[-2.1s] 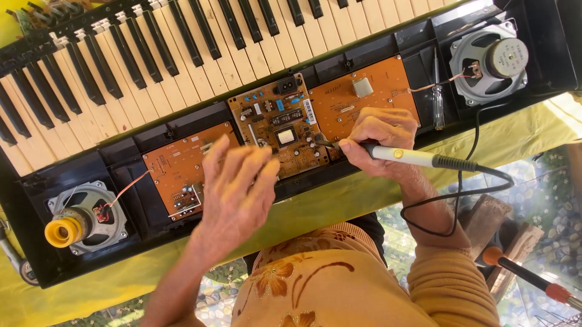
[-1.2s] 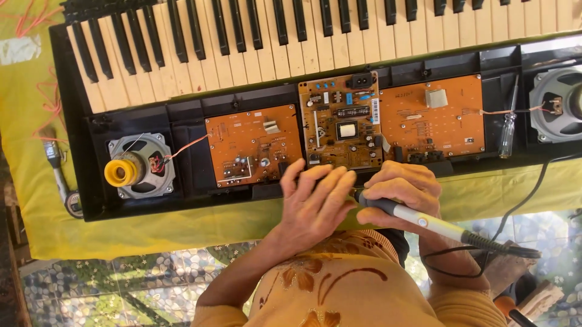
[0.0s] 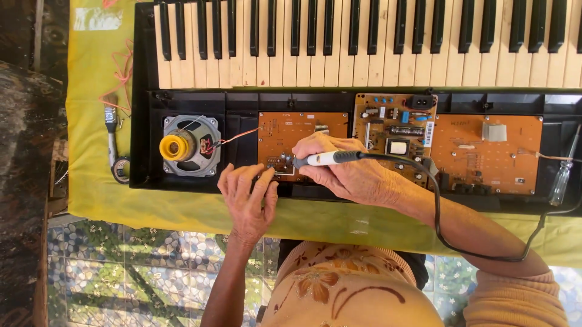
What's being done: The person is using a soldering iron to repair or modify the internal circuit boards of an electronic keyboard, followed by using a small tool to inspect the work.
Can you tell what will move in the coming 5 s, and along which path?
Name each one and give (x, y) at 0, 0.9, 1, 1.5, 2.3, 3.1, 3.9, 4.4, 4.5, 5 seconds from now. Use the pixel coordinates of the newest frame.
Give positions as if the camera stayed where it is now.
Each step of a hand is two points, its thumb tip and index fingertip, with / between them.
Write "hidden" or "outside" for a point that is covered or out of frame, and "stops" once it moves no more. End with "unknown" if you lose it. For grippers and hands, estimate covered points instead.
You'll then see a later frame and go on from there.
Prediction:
white and grey soldering iron: (323, 159) (323, 159) (324, 159) (311, 168) (307, 168) (298, 171) (261, 167) (271, 153) (271, 151) (282, 142)
right hand: (301, 167)/(300, 157) (299, 163)/(296, 159) (299, 164)/(297, 158) (289, 173)/(294, 165) (286, 176)/(284, 161) (284, 173)/(289, 168) (266, 168)/(276, 161) (272, 159)/(284, 158) (271, 154)/(284, 153) (272, 140)/(290, 148)

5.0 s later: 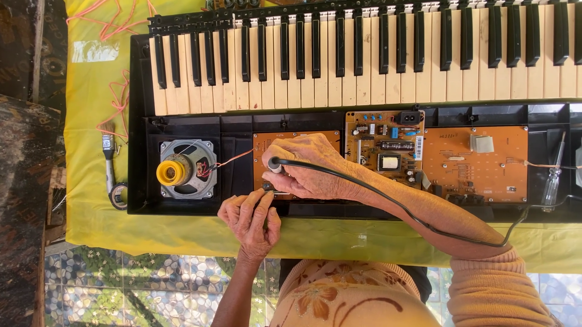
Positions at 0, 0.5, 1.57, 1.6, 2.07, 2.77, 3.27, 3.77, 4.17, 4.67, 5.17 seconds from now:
white and grey soldering iron: (275, 165) (275, 170) hidden hidden outside outside outside outside outside outside hidden
clear-handled tester screwdriver: (553, 177) (553, 177) (553, 177) (553, 177) (553, 177) (553, 177) (553, 177) (553, 177) (553, 177) (575, 197) outside
left hand: (273, 209)/(274, 193) (275, 211)/(276, 196) (297, 210)/(292, 197) (299, 210)/(293, 197) (304, 201)/(302, 193) (306, 200)/(302, 192) (305, 201)/(302, 195) (310, 200)/(305, 194) (313, 202)/(308, 195) (306, 200)/(304, 194) (302, 202)/(299, 194)
right hand: (264, 164)/(282, 171) (267, 175)/(282, 175) outside outside outside outside outside outside (544, 203)/(567, 210) (578, 216)/outside outside

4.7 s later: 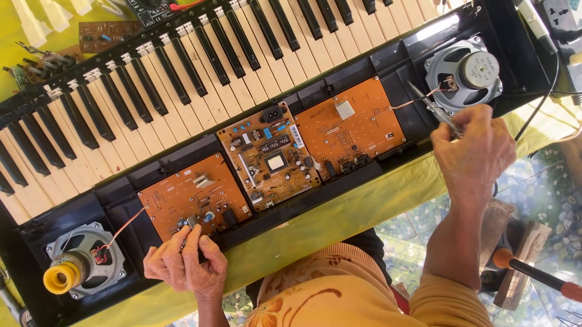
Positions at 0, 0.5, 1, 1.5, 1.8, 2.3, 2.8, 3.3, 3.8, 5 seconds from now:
clear-handled tester screwdriver: (438, 113) (417, 125) (333, 191) (220, 281) (229, 246) (167, 172) (152, 183) (139, 229) (154, 211) (153, 243)
left hand: (199, 236)/(198, 228) (196, 239)/(192, 232) (241, 238)/(234, 204) (237, 231)/(250, 212) (233, 208)/(223, 194) (115, 251)/(118, 237) (157, 239)/(157, 225) (142, 258)/(147, 237) (171, 247)/(168, 228) (172, 246)/(167, 230)
right hand: (447, 128)/(458, 123) (450, 131)/(457, 122) (240, 262)/(234, 249) (223, 277)/(252, 245) (244, 244)/(228, 227) (186, 159)/(179, 151) (155, 183)/(153, 178) (146, 231)/(142, 226) (158, 214)/(155, 209) (161, 246)/(155, 241)

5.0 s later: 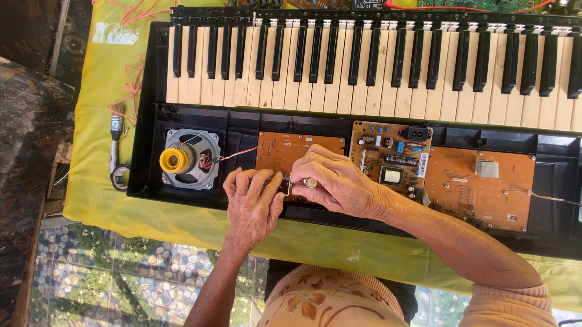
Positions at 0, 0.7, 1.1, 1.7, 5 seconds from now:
clear-handled tester screwdriver: (305, 183) (330, 154) (346, 140) (347, 141) (403, 136)
left hand: (281, 193)/(281, 177) (284, 197)/(286, 177) (286, 198)/(289, 179) (292, 200)/(296, 179) outside
right hand: (292, 188)/(290, 181) (324, 155)/(325, 148) (345, 139)/(344, 133) (346, 138)/(345, 132) (396, 138)/(399, 129)

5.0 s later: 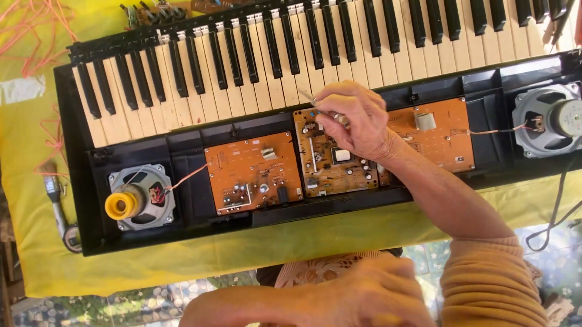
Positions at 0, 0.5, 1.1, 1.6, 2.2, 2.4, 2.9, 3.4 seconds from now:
clear-handled tester screwdriver: (326, 109) (372, 90) (386, 79) (339, 99) (330, 102) (330, 100) (383, 78) (340, 101)
left hand: (409, 318)/outside (314, 167)/(319, 161) (317, 121)/(321, 110) (293, 120)/(308, 108) (299, 121)/(314, 107) (304, 119)/(313, 109) (303, 125)/(314, 110) (300, 129)/(313, 116)
right hand: (320, 113)/(320, 103) (370, 86)/(374, 83) (380, 67)/(380, 68) (323, 98)/(331, 96) (314, 101)/(323, 98) (314, 98)/(322, 97) (364, 69)/(364, 68) (335, 102)/(344, 100)

